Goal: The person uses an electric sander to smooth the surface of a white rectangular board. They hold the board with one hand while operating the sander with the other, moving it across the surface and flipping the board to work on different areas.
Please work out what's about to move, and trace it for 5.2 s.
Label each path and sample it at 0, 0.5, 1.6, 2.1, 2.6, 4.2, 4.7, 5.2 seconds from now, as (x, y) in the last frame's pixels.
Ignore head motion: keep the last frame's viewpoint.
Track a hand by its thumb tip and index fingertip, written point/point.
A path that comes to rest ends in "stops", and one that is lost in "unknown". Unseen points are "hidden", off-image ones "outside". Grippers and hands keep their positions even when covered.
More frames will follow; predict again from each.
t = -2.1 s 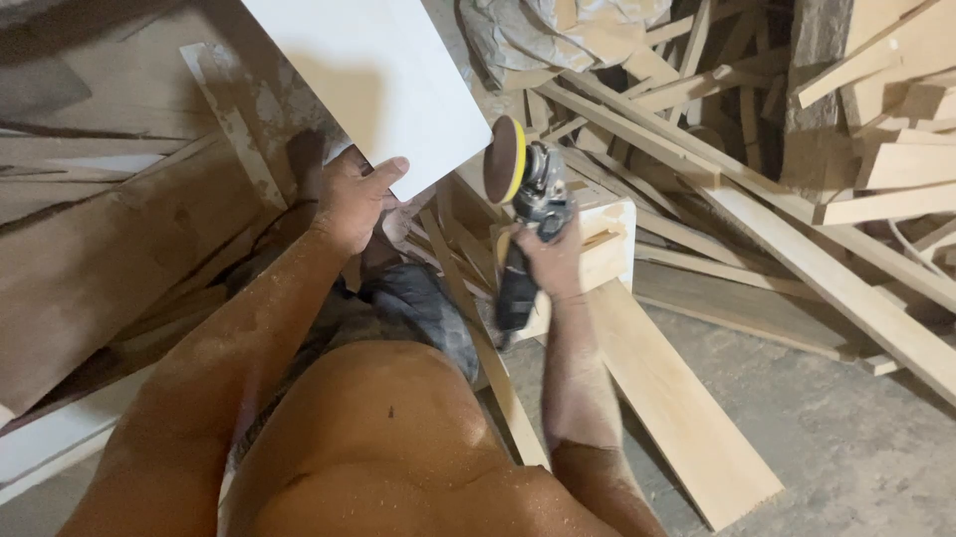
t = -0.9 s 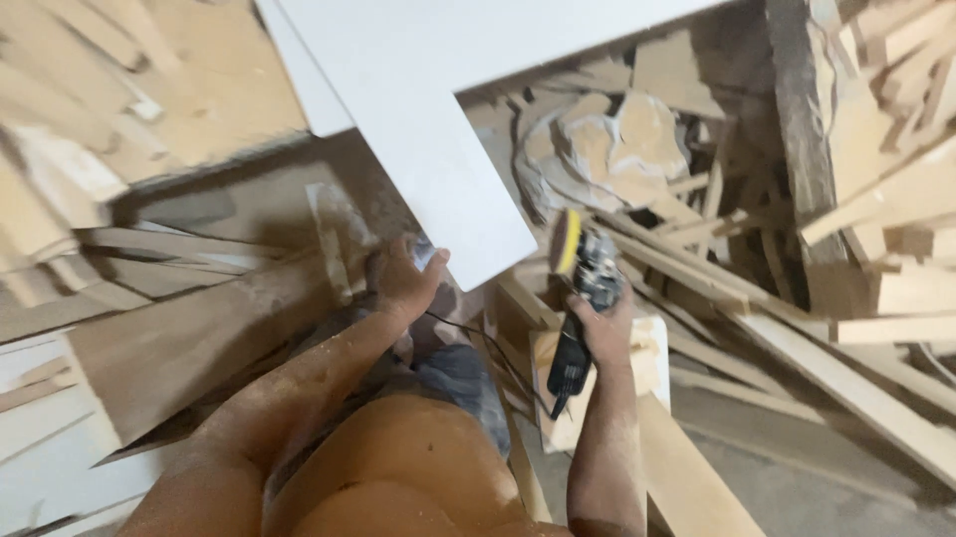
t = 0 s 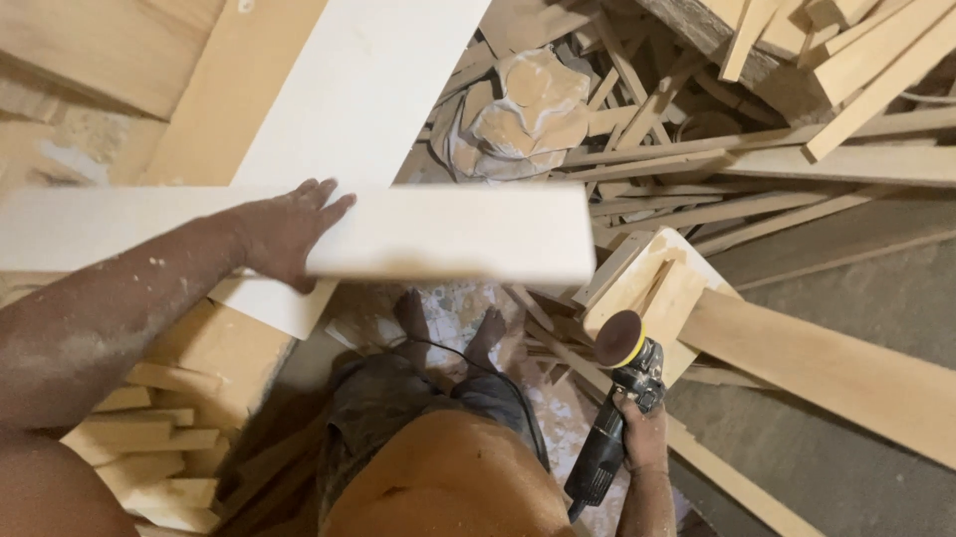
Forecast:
electric sander with yellow disc: (624, 395) (586, 395) (464, 358) (384, 377) (400, 395) (406, 377) (432, 382) (431, 363)
narrow white rectangular board: (284, 231) (277, 148) (335, 237) (369, 238) (400, 239) hidden hidden (379, 226)
left hand: (306, 286)/(348, 193) (328, 62)/(327, 80) (346, 216)/(341, 183) unknown
right hand: (617, 398)/(626, 392) (576, 396)/(590, 385) (446, 360)/(465, 352) (366, 378)/(382, 383) (395, 382)/(404, 394) (397, 364)/(408, 374) (419, 383)/(440, 369) (414, 366)/(443, 350)

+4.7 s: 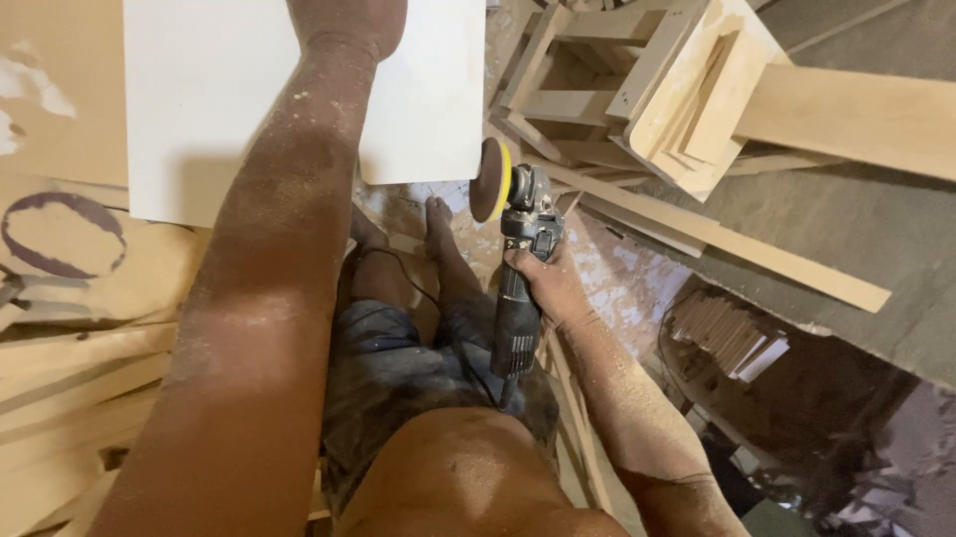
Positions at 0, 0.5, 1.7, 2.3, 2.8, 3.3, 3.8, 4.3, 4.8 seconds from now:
electric sander with yellow disc: (521, 251) (516, 230) (499, 102) outside outside outside outside (686, 53) (698, 162)
narrow white rectangular board: hidden (404, 60) outside outside outside outside outside outside (217, 53)
right hand: (509, 256)/(523, 234) (500, 239)/(522, 211) (471, 91)/(501, 86) outside outside outside outside (690, 43)/(689, 46) (693, 160)/(701, 140)

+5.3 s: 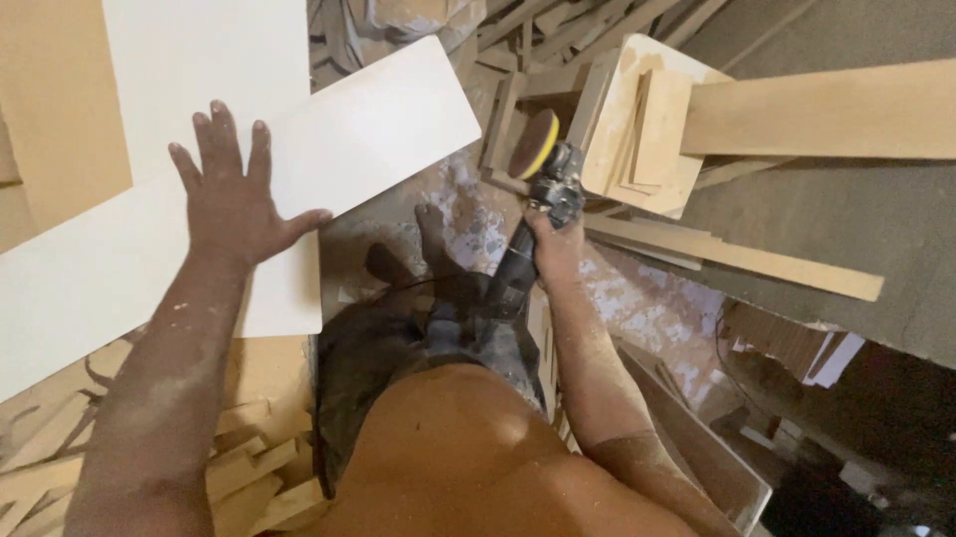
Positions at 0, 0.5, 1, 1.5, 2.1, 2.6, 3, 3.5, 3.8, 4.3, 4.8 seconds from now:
electric sander with yellow disc: (541, 209) (482, 219) (520, 219) (526, 214) (560, 144) (547, 76) (541, 7) (587, 109) (635, 93) (637, 117) (609, 145)
narrow white rectangular board: (194, 239) (210, 224) (203, 219) (203, 224) (256, 192) (268, 185) (275, 187) (230, 212) (172, 237) (218, 295) (292, 364)
left hand: (328, 217)/(257, 122) (345, 222)/(280, 123) (337, 225)/(277, 125) (347, 224)/(276, 135) (335, 203)/(288, 125) (349, 209)/(293, 136) (345, 211)/(294, 133) (336, 198)/(337, 225) (328, 207)/(370, 182) (368, 287)/(408, 280) (464, 343)/(487, 364)
right hand: (530, 211)/(551, 203) (472, 215)/(507, 217) (505, 216)/(529, 203) (514, 216)/(527, 204) (549, 151)/(553, 122) (538, 84)/(539, 55) (545, 29)/outside (575, 111)/(580, 90) (633, 90)/(632, 64) (631, 127)/(632, 94) (602, 154)/(607, 131)

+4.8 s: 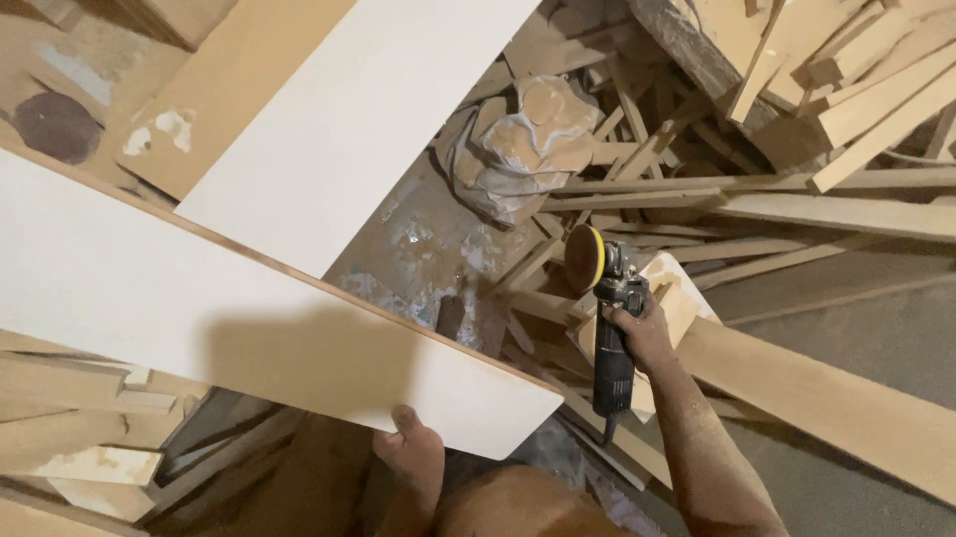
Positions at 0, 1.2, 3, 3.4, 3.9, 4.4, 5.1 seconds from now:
electric sander with yellow disc: (615, 309) (551, 333) (356, 358) (381, 329) (453, 239) (537, 134) (624, 18)
narrow white rectangular board: (239, 318) (405, 149) hidden (374, 183) (409, 134) (449, 91) (456, 90)
left hand: (401, 404)/(408, 439) (351, 170)/(317, 170) unknown
right hand: (607, 311)/(617, 298) (547, 318)/(561, 322) (342, 350)/(361, 349) (363, 321)/(402, 320) (435, 215)/(466, 232) (523, 110)/(541, 126) (617, 2)/(621, 19)

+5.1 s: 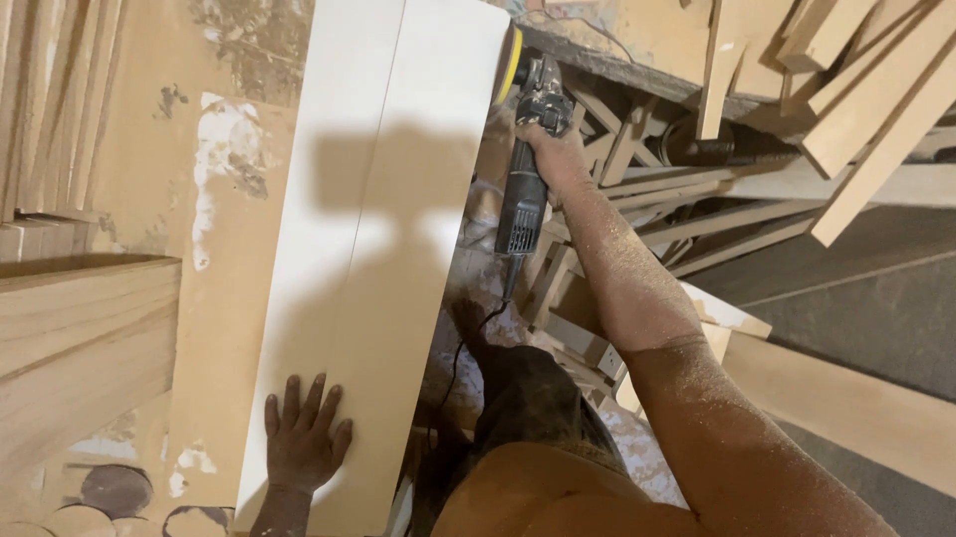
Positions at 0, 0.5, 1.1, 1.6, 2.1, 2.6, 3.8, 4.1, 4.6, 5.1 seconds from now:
electric sander with yellow disc: (533, 134) (568, 137) (649, 328) (585, 364) (580, 337) (646, 303) (656, 300) (621, 313) (621, 275) (618, 288)
narrow white rectangular board: (400, 254) (391, 263) (378, 322) (331, 346) (343, 350) (360, 338) (380, 364) (393, 367) (405, 351) (406, 357)
left hand: (349, 419)/(338, 386) (434, 377)/(348, 334) (389, 426)/(338, 356) (362, 443)/(301, 380) (397, 407)/(343, 357) (389, 411)/(339, 350) (470, 403)/(445, 324) (464, 408)/(439, 337) stops
right hand: (518, 130)/(532, 128) (556, 136)/(566, 135) (645, 324)/(653, 321) (577, 366)/(584, 357) (572, 338)/(585, 330) (639, 314)/(645, 292) (646, 306)/(648, 279) (613, 322)/(619, 303) (618, 295)/(607, 258) (613, 311)/(600, 268)

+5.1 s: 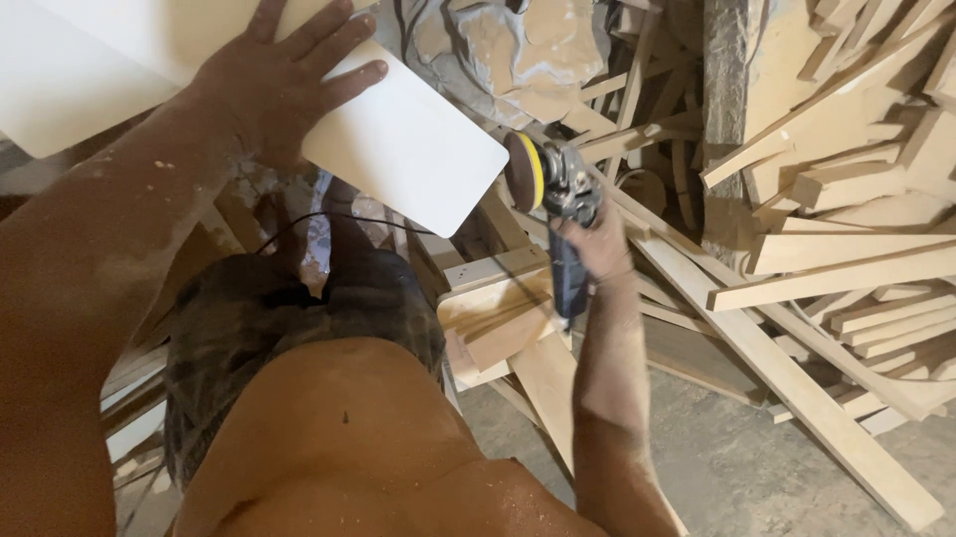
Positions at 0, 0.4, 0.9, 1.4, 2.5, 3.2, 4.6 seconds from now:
electric sander with yellow disc: (568, 212) (497, 254) (523, 348) (553, 330) (512, 294) (403, 246) (300, 169)
narrow white rectangular board: (276, 67) (272, 45) outside outside outside stops
wider white rectangular board: (67, 82) (67, 82) (67, 82) (67, 82) outside outside outside
left hand: (303, 166)/(381, 68) (318, 179)/(384, 63) (78, 45)/outside outside (220, 87)/outside (251, 97)/(270, 43) outside
right hand: (551, 223)/(565, 186) (489, 252)/(506, 243) (524, 343)/(528, 334) (556, 328)/(569, 316) (506, 288)/(517, 291) (401, 226)/(416, 239) (278, 144)/(304, 154)

